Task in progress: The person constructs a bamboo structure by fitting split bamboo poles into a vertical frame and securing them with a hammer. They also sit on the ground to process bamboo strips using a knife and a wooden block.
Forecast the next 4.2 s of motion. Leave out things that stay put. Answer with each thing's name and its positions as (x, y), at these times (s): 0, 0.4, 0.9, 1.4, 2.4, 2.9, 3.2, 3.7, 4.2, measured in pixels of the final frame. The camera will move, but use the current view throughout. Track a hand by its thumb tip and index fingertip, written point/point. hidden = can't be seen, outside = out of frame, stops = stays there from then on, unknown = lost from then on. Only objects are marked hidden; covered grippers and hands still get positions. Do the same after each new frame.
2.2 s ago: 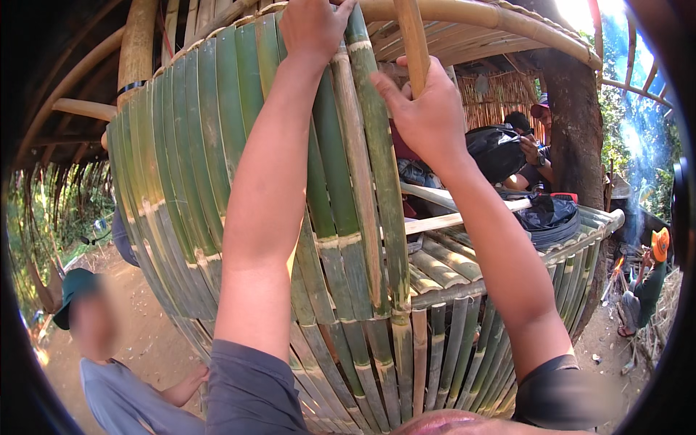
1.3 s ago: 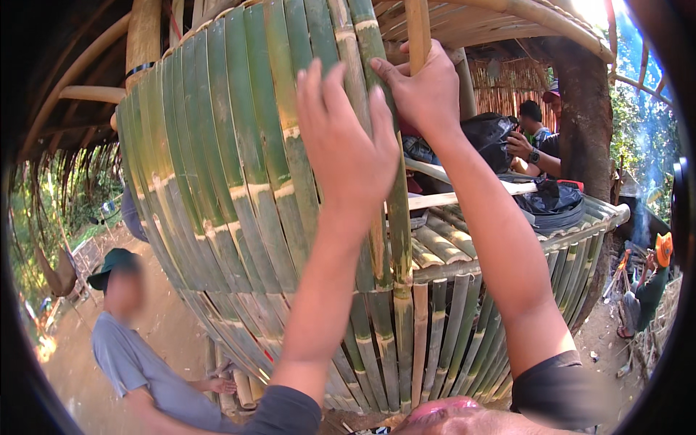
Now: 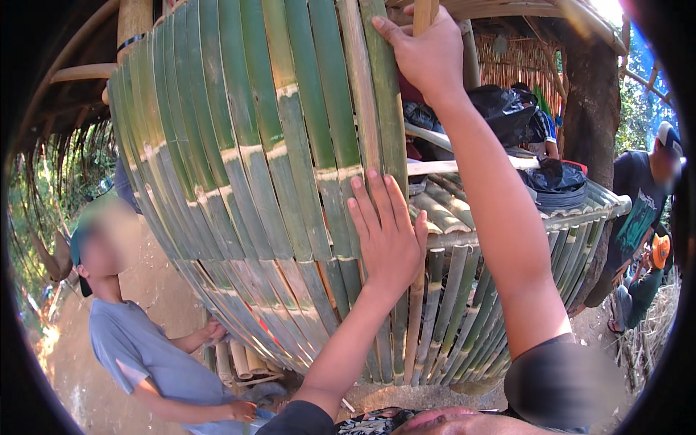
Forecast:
wooden-handled hatchet: (425, 11) outside outside outside outside outside outside outside outside
green split bamboo slat: (390, 114) (390, 91) (381, 64) stops
left hand: (420, 213)/(384, 176) (432, 156)/(384, 110) (423, 136)/(383, 85) (422, 140)/(383, 84) stops
right hand: (378, 18)/(410, 17) (379, 27)/(412, 21) (416, 18)/(420, 27) (419, 24)/(429, 30) (414, 18)/(423, 20) (418, 16)/(429, 19) (421, 15)/(431, 18) (413, 17)/(425, 24) (422, 10)/(432, 15)

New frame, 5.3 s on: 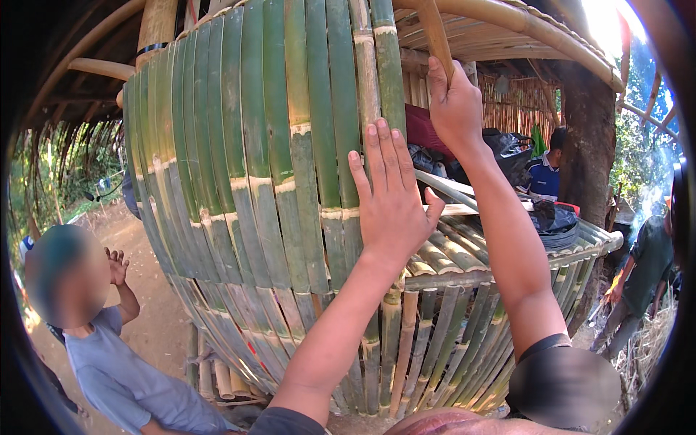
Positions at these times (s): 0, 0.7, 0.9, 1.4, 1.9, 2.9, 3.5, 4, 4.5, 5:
wooden-handled hatchet: (435, 30) (442, 27) (450, 20) (421, 30) (419, 37) (416, 37) (414, 38) (416, 35) (411, 32) (430, 30)
right hand: (431, 62)/(438, 69) (439, 59)/(446, 68) (443, 50)/(448, 60) (423, 63)/(431, 73) (384, 70)/(401, 87) (380, 73)/(402, 88) (379, 77)/(401, 90) (378, 75)/(403, 80) (399, 64)/(405, 77) (430, 62)/(430, 80)

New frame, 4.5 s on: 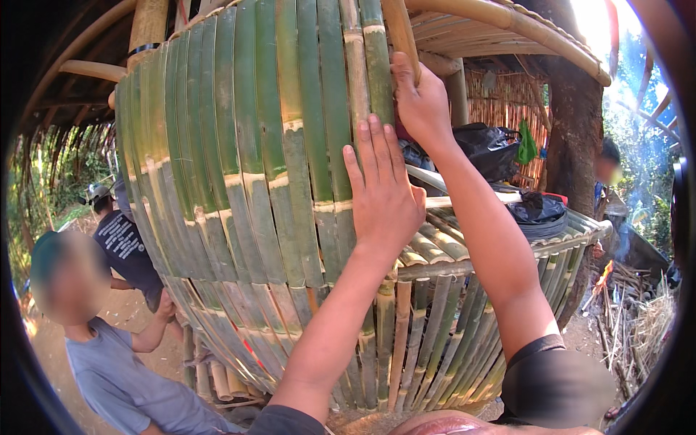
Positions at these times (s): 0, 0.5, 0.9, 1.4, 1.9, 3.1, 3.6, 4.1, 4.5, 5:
wooden-handled hatchet: (400, 30) (419, 28) (421, 26) (416, 28) (422, 24) hidden (410, 94) (418, 83) (384, 98) (408, 106)
green split bamboo slat: (382, 107) (383, 107) (384, 104) (383, 104) (381, 103) (360, 218) (374, 91) (386, 88) (354, 88) (365, 119)
right hand: (389, 62)/(395, 74) (418, 59)/(419, 77) (418, 51)/(421, 69) stops

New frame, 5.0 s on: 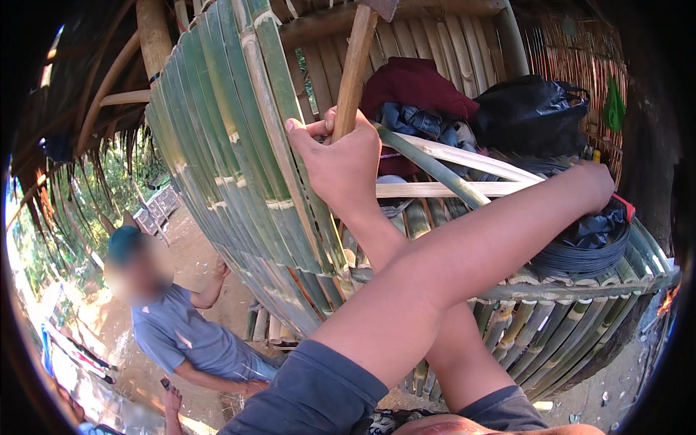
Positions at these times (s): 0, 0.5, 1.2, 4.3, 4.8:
wooden-handled hatchet: (352, 78) (361, 75) (380, 67) hidden hidden
green split bamboo slat: (291, 114) (303, 152) (324, 185) hidden hidden
left hand: (589, 205)/(594, 196) (615, 157)/(613, 142) (247, 145)/(239, 136) unknown
right hand: (292, 125)/(325, 128) (297, 123)/(330, 125) (310, 115)/(343, 117) unknown

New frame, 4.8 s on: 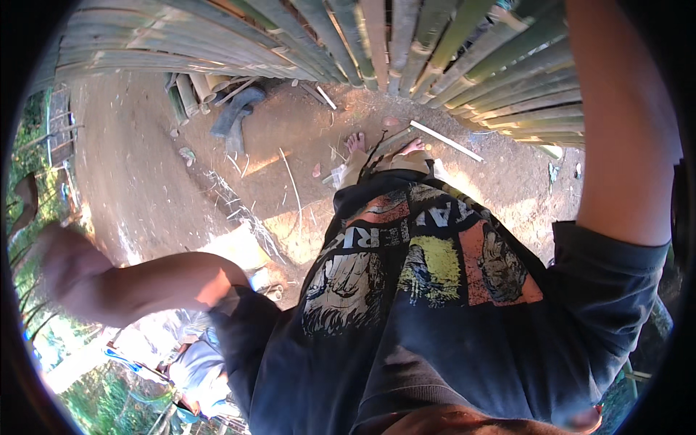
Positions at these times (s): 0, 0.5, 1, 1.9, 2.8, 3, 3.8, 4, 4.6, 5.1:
left hand: (151, 188)/(165, 150) (298, 243)/(316, 228) unknown

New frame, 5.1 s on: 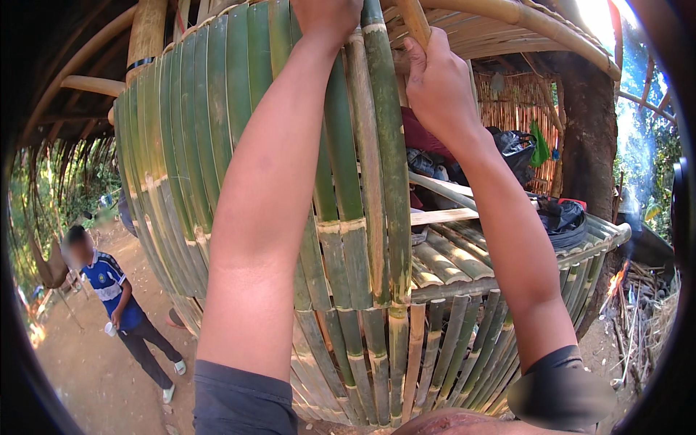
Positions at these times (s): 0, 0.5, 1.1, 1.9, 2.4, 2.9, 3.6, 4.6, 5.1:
wooden-handled hatchet: (414, 20) (409, 23) (410, 27) (403, 23) (406, 18) (412, 20) (412, 21) (412, 47) (417, 149)
green split bamboo slat: (393, 163) (389, 167) (393, 165) (390, 165) (391, 166) (391, 166) (388, 166) (392, 169) (396, 197)
left hand: outside outside outside outside outside outside outside outside (359, 38)/(342, 6)
right hand: (405, 47)/(422, 52) (401, 45)/(418, 51) (401, 49)/(417, 55) (395, 44)/(411, 58) (403, 35)/(418, 50) (402, 32)/(417, 47) (402, 36)/(420, 52) (371, 70)/(400, 63) (377, 68)/(398, 68)

